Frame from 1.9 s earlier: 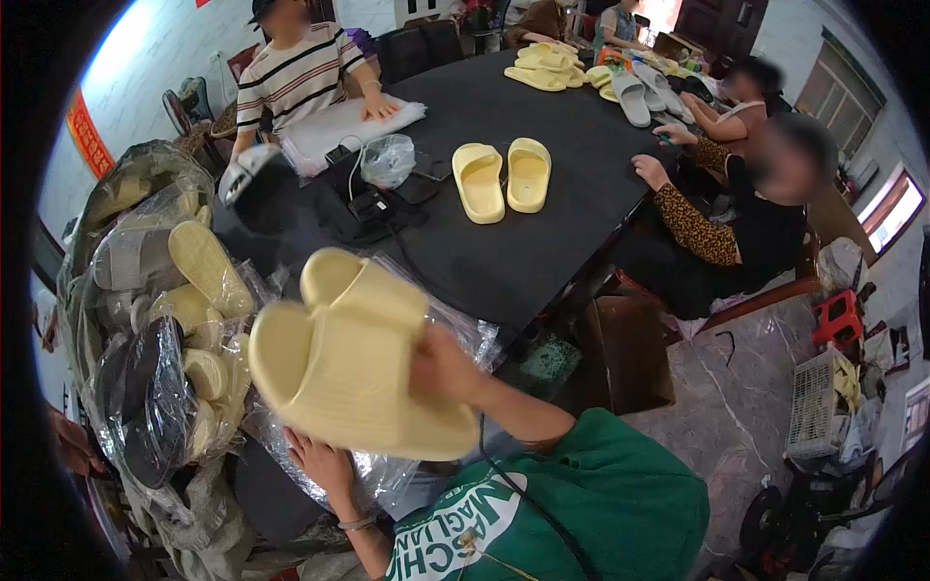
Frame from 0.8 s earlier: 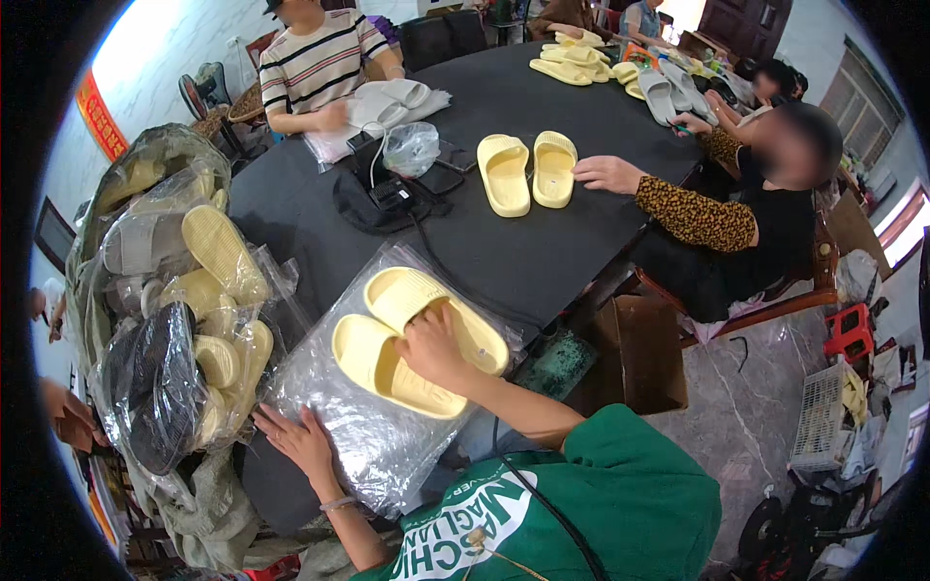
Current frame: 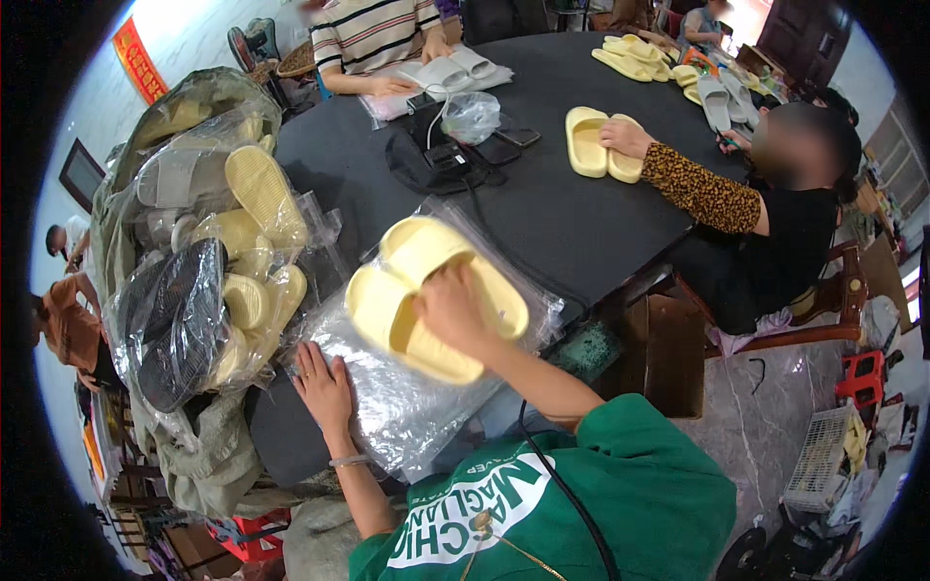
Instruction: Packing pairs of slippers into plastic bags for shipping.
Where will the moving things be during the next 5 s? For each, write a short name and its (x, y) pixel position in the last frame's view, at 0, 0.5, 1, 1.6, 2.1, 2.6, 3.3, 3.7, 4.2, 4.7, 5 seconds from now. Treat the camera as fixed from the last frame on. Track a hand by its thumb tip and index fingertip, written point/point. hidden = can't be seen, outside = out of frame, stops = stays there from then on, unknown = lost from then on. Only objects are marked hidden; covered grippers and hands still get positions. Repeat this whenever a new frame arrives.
pair of yellow slippers: (434, 299) (454, 319) (624, 391) (649, 169) (642, 199) stops
pair of black slippers: (170, 322) (170, 322) (170, 322) (170, 322) (170, 322) (170, 322) (170, 322) (175, 335) (100, 313) (397, 336) (396, 331)
clear plastic bag: (171, 327) (171, 327) (171, 327) (171, 327) (171, 327) (171, 327) (171, 327) (178, 340) (129, 291) (395, 341) (386, 333)
right hand: (416, 302)/(426, 299) (440, 320)/(445, 302) (463, 320)/(455, 305) (676, 166)/(670, 164) (472, 304)/(462, 280) (501, 325)/(488, 285) (501, 321)/(487, 282) (502, 318)/(488, 280) (485, 318)/(473, 279) (553, 257)/(536, 236) (494, 265)/(495, 241)

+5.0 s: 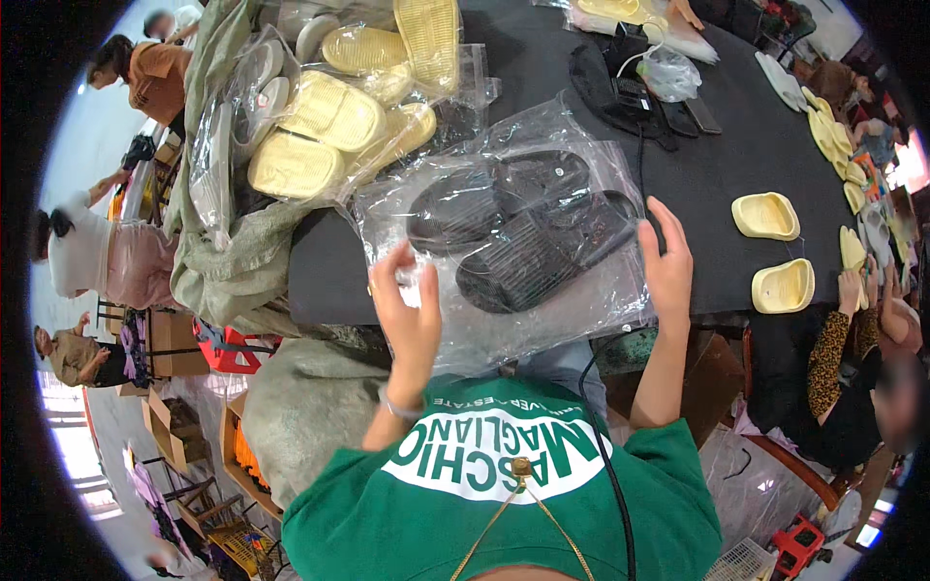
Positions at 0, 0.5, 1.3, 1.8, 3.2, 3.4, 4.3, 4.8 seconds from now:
pair of black slippers: (520, 228) (513, 227) (510, 259) (513, 257) (768, 204) (643, 216) (537, 245) (554, 204)
clear plastic bag: (509, 225) (496, 232) (499, 254) stops
left hand: (438, 268)/(412, 248) (423, 296)/(408, 287) (395, 298)/(399, 317) (389, 296)/(404, 315) (389, 313)/(376, 313) (417, 288)/(393, 255) (401, 210)/(384, 185) (397, 213)/(380, 188)
right hand: (645, 223)/(654, 202) (650, 162)/(626, 164) (620, 222)/(624, 248) (626, 207)/(587, 198) (792, 230)/(796, 213) (672, 243)/(686, 230) (540, 226)/(546, 206) (573, 223)/(572, 200)

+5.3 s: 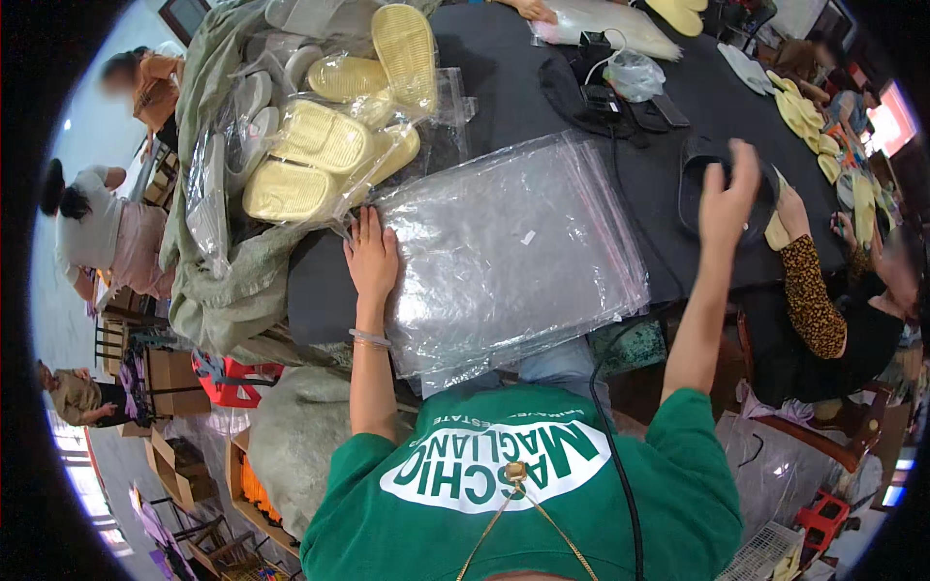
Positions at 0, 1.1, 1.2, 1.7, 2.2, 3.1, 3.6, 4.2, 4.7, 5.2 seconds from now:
stack of clear plastic bags: (501, 259) (506, 262) (501, 258) (504, 254) (497, 267) (476, 171) (513, 205) (526, 207) (526, 203) (513, 253)
left hand: (388, 231)/(371, 208) (393, 258)/(361, 262) (375, 257)/(352, 268) (381, 252)/(356, 268) (396, 276)/(398, 267) (328, 215)/(311, 198) (294, 244)/(282, 218) (377, 227)/(361, 201) (318, 246)/(302, 222) (394, 248)/(388, 245)
right hand: (707, 166)/(725, 149) (598, 247)/(632, 219) (583, 249)/(614, 219) (579, 253)/(607, 218) (588, 252)/(613, 214) (623, 194)/(632, 155) (640, 208)/(644, 192) (635, 229)/(647, 186) (652, 213)/(652, 199) (596, 238)/(615, 203)

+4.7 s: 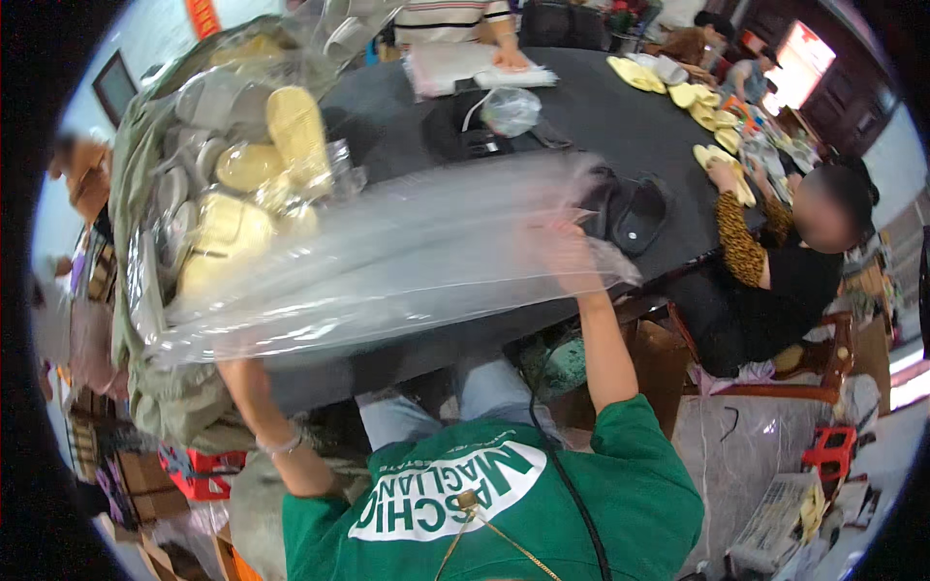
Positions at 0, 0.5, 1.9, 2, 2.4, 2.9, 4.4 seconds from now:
stack of clear plastic bags: (400, 261) (415, 307) (415, 290) (413, 293) (394, 297) (388, 310) (400, 311)
left hand: (246, 331)/(230, 311) (314, 323)/(310, 322) (304, 367)/(285, 353) (311, 393)/(295, 381) (337, 409)/(331, 398) (332, 403)/(339, 397) (358, 416)/(341, 412)
right hand: (529, 240)/(525, 227) (493, 275)/(506, 238) (440, 365)/(416, 331) (435, 358)/(416, 329) (439, 326)/(422, 305) (449, 363)/(412, 359) (477, 327)/(445, 304)

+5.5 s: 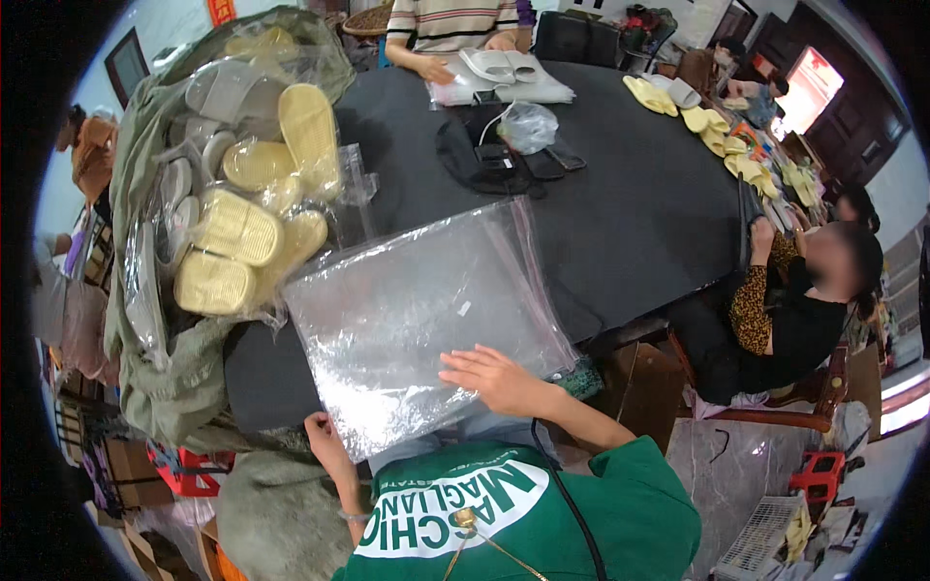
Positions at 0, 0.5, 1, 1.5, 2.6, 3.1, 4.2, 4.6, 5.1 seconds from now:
stack of clear plastic bags: (429, 322) (427, 317) (430, 342) (430, 347) (425, 356) (434, 350) (426, 342) (418, 345) (381, 311)
left hand: (334, 415)/(326, 411) (338, 383)/(325, 385) (334, 414)/(350, 410) (363, 428)/(356, 411) (364, 427)/(355, 415) (369, 421)/(355, 409) (314, 346)/(312, 337) (320, 353)/(319, 349) (278, 377)/(276, 355)
right hand: (476, 386)/(446, 372) (471, 377)/(449, 365) (481, 396)/(456, 390) (434, 326)/(411, 288) (375, 303)/(372, 281) (390, 299)/(391, 278) (389, 281)/(383, 261) (454, 288)/(457, 248) (517, 275)/(516, 250)

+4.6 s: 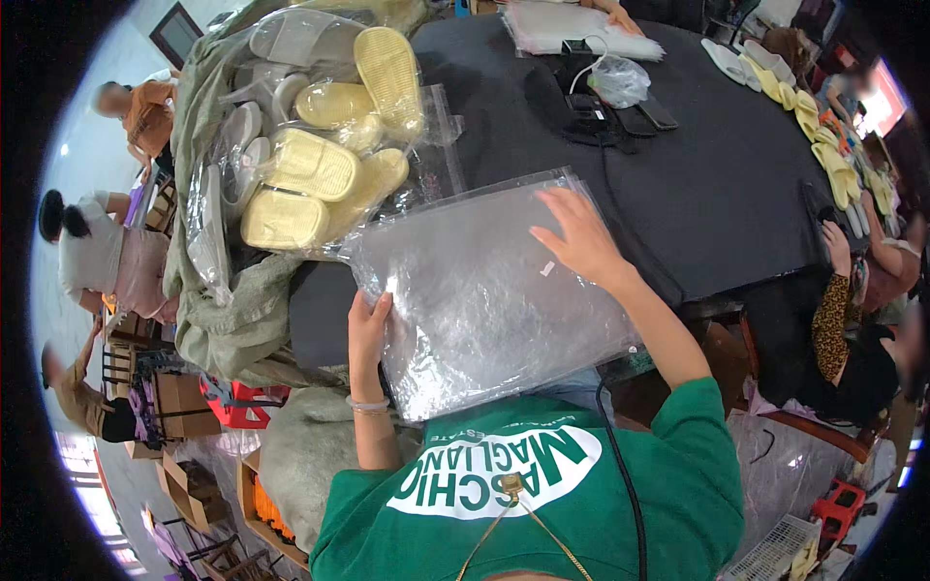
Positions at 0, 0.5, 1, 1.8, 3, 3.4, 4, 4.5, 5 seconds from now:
stack of clear plastic bags: (491, 293) (457, 255) (468, 199) (484, 311) (522, 259) stops
left hand: (389, 294)/(388, 290) (341, 315)/(341, 292) (334, 271)/(316, 238) (375, 316)/(381, 312) (421, 265)/(406, 264) (364, 267)/(349, 266) (405, 281)/(381, 262) (390, 283)/(380, 273) (389, 275)/(383, 271)
right hand: (538, 236)/(544, 196) (604, 231)/(604, 205) (597, 254)/(591, 220) (591, 271)/(586, 271) (647, 271)/(656, 248) (682, 290)/(672, 275) (712, 227)/(711, 223) (715, 232)/(712, 229) (717, 233)/(716, 231)

